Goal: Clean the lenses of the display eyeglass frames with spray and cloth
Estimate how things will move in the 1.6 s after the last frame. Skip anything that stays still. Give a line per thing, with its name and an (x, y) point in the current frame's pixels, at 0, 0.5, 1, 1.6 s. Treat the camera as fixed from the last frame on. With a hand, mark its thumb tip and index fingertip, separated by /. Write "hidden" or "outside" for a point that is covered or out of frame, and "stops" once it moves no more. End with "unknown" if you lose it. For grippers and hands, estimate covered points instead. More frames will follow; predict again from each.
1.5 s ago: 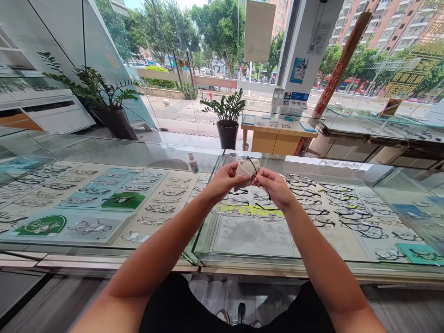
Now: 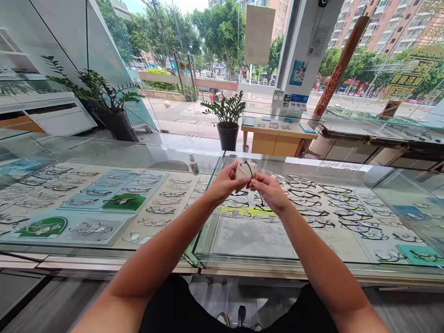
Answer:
black half-rim eyeglasses: (251, 175) (249, 176) (246, 180) (266, 170)
left hand: (252, 178)/(248, 172) (243, 163)/(246, 174) (246, 166)/(242, 177) (243, 162)/(241, 173)
right hand: (251, 180)/(250, 185) (250, 179)/(249, 186) (244, 185)/(243, 189) (268, 167)/(266, 173)

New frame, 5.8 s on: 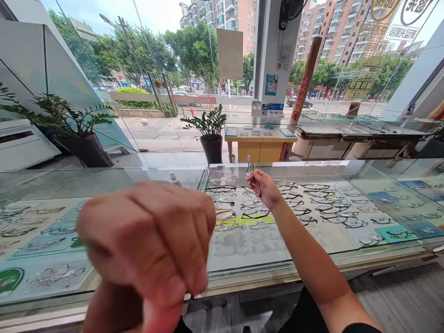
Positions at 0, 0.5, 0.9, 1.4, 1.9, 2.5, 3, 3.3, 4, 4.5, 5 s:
black half-rim eyeglasses: (252, 174) (253, 174) (253, 175) (253, 175) (248, 178) (244, 190) (241, 135) (236, 137) stops
right hand: (252, 172)/(253, 178) (254, 171)/(254, 178) (254, 171)/(254, 178) (253, 173)/(254, 178) (253, 178)/(254, 183) (249, 193)/(253, 197) (265, 158)/(276, 119) (252, 154)/(263, 130) (257, 146)/(264, 126) (255, 146)/(259, 128) (254, 146)/(260, 130)

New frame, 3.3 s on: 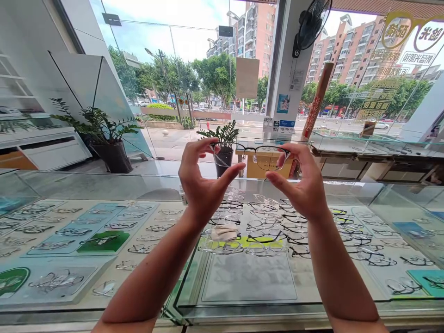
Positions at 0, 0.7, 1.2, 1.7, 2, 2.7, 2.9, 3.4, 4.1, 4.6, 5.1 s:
right hand: (265, 174)/(278, 149) (271, 165)/(279, 145) (269, 165)/(274, 147) (268, 165)/(274, 148) (269, 165)/(279, 146) (274, 164)/(281, 143) (275, 162)/(280, 142) (275, 164)/(277, 143) (274, 164)/(277, 144) stops

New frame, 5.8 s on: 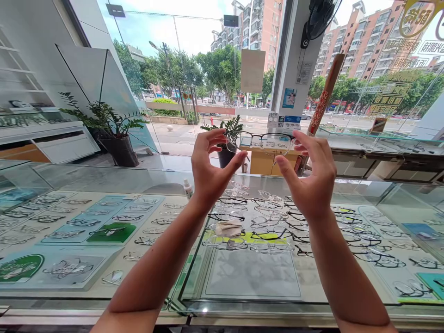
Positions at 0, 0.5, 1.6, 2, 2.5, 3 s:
black half-rim eyeglasses: (261, 142) (254, 145) (256, 146) (260, 147) (261, 152) (261, 158)
left hand: (247, 153)/(226, 133) (248, 157)/(218, 135) (249, 159)/(220, 129) (252, 163)/(227, 130) (259, 167)/(243, 136) (261, 173)/(254, 144)
right hand: (280, 158)/(289, 131) (284, 154)/(284, 134) (298, 148)/(292, 145) (298, 148)/(293, 147) (289, 154)/(286, 151) (272, 169)/(271, 170)

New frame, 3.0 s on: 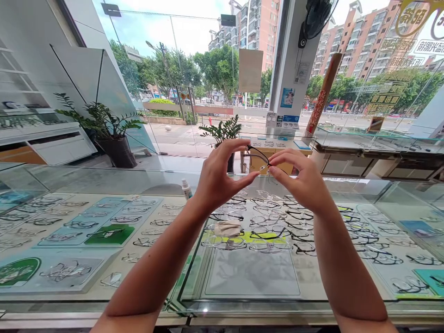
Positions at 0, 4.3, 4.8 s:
black half-rim eyeglasses: (259, 158) (302, 227) (257, 194)
beige cleaning cloth: (227, 228) (227, 228) (237, 197)
left hand: (259, 173)/(251, 144) outside (244, 191)/(237, 207)
right hand: (269, 169)/(269, 170) (310, 225)/(305, 227) (262, 197)/(256, 196)

